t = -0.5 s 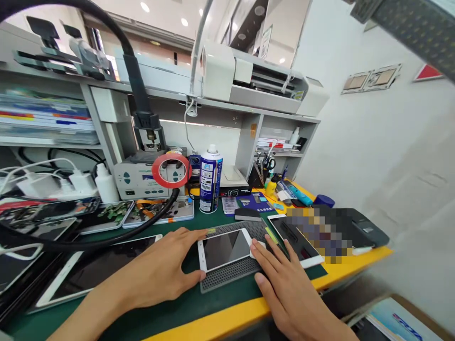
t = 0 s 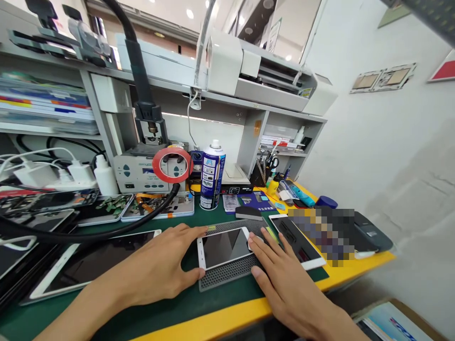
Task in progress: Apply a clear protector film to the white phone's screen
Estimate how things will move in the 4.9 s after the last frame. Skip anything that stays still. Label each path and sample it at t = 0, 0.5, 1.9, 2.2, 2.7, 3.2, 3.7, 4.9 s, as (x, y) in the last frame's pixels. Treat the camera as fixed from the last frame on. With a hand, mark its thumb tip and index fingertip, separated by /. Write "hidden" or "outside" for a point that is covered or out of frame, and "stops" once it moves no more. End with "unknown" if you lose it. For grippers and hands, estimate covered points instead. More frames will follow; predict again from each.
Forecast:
small white wiping cloth: (253, 244) (239, 225) (227, 256) (250, 252) (246, 235) (236, 228) (205, 243) (260, 240)
right hand: (256, 269)/(245, 240) (232, 255)/(231, 228) (220, 297)/(211, 260) (249, 284)/(239, 253) (249, 255)/(241, 234) (228, 249)/(230, 226) (188, 274)/(188, 239) (259, 265)/(253, 239)

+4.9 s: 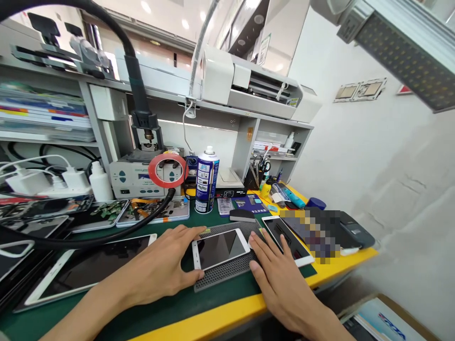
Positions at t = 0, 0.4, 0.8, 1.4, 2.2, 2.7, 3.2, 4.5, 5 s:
white phone: (220, 248) (223, 243) (218, 234) (294, 228) (289, 236) stops
white phone: (92, 266) (92, 266) (92, 266) (92, 266) (92, 266) (92, 266) (92, 266) (204, 220) (205, 205)
left hand: (201, 269)/(206, 228) (197, 260)/(212, 224) (193, 251)/(207, 212) (189, 241)/(198, 209) (190, 242)/(200, 212) (186, 236)/(196, 206) (143, 232)/(155, 215) (212, 245)/(219, 208) (181, 170)/(175, 167)
right hand: (251, 264)/(246, 240) (237, 269)/(233, 226) (223, 251)/(216, 219) (280, 227)/(290, 219) (274, 232)/(280, 226) (273, 234)/(279, 227) (256, 224)/(256, 213) (219, 214)/(213, 218) (221, 214)/(217, 209)

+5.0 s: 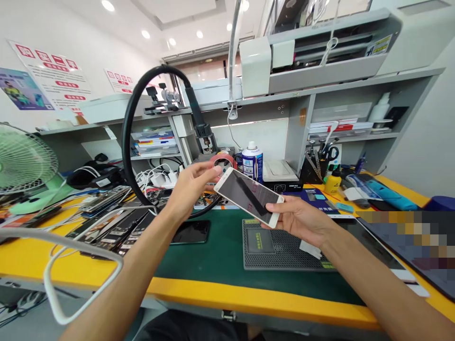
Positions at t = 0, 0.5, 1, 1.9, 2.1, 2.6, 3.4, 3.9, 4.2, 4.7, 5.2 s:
white phone: (249, 197) (251, 202) (240, 206) (236, 203) (235, 204) (234, 204) (233, 209) (233, 212) (239, 212) (255, 228) (260, 233)
left hand: (221, 168)/(220, 165) (246, 185)/(246, 186) (232, 182)/(235, 203) (242, 194)/(239, 197) (241, 196)/(242, 189) (240, 197)/(246, 191) (235, 184)/(238, 186) (233, 185)/(235, 189) (231, 189)/(231, 188) (243, 222)/(238, 227) (247, 228)/(239, 232)
right hand: (262, 206)/(260, 202) (255, 230)/(254, 220) (249, 239)/(253, 237) (251, 229)/(259, 235) (251, 230)/(256, 235) (251, 230)/(258, 233) (243, 237)/(244, 238) (241, 242)/(239, 238) (252, 218)/(252, 226) (264, 215)/(274, 229) (280, 198)/(286, 213)

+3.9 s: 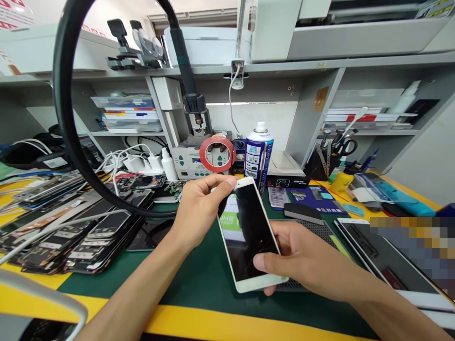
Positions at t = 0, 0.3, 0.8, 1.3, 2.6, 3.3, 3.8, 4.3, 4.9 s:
white phone: (249, 234) (252, 226) (266, 242) (272, 245) stops
small white wiping cloth: (327, 263) (327, 263) (327, 263) (327, 263) (302, 249) (298, 253) (289, 253) (273, 246) (270, 237)
left hand: (239, 179)/(239, 185) (233, 184)/(231, 182) (245, 228)/(237, 232) (249, 235)/(238, 238) (247, 272)/(247, 225) (248, 269)/(247, 226) (248, 270)/(249, 229) (251, 266)/(252, 228) (248, 271)/(250, 227)
right hand: (249, 269)/(243, 256) (265, 230)/(259, 236) (273, 220)/(283, 237) (290, 197)/(294, 215) (313, 275)/(293, 249) (309, 286)/(288, 251) (297, 292)/(280, 252) (272, 276)/(263, 241) (266, 266)/(260, 235)

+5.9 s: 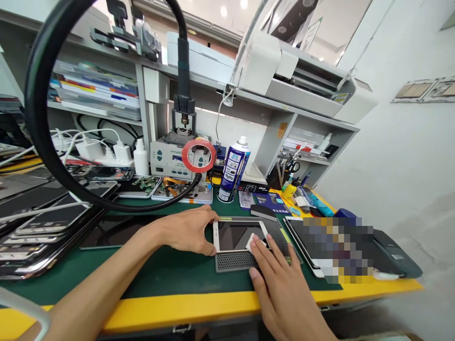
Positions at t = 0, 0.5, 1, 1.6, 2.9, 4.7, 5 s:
small white wiping cloth: (254, 243) (221, 240) (219, 240) (224, 225) (255, 222) (254, 227) (223, 228)
left hand: (218, 254)/(220, 224) (206, 234)/(219, 226) (202, 228)/(217, 227) (206, 226)/(218, 228) (209, 225)/(218, 227) (219, 229)/(221, 220) unknown
right hand: (252, 271)/(245, 244) (213, 268)/(212, 240) (214, 262)/(211, 236) (222, 243)/(218, 224) (252, 237)/(250, 220) (255, 247)/(250, 230) (219, 252)/(217, 228)

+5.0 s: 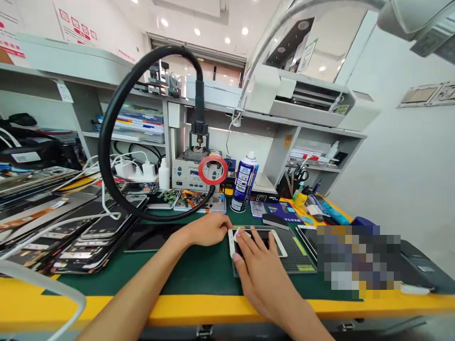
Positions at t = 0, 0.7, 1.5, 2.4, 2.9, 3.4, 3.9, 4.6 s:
small white wiping cloth: (239, 235) (259, 250) (242, 241) (277, 251) (269, 236) (271, 248) (262, 233) (264, 248)
right hand: (236, 256)/(233, 236) (258, 276)/(251, 251) (237, 262)/(234, 241) (279, 271)/(272, 250) (269, 249)/(265, 234) (271, 270)/(264, 247) (261, 248)/(258, 232) (260, 271)/(256, 248)

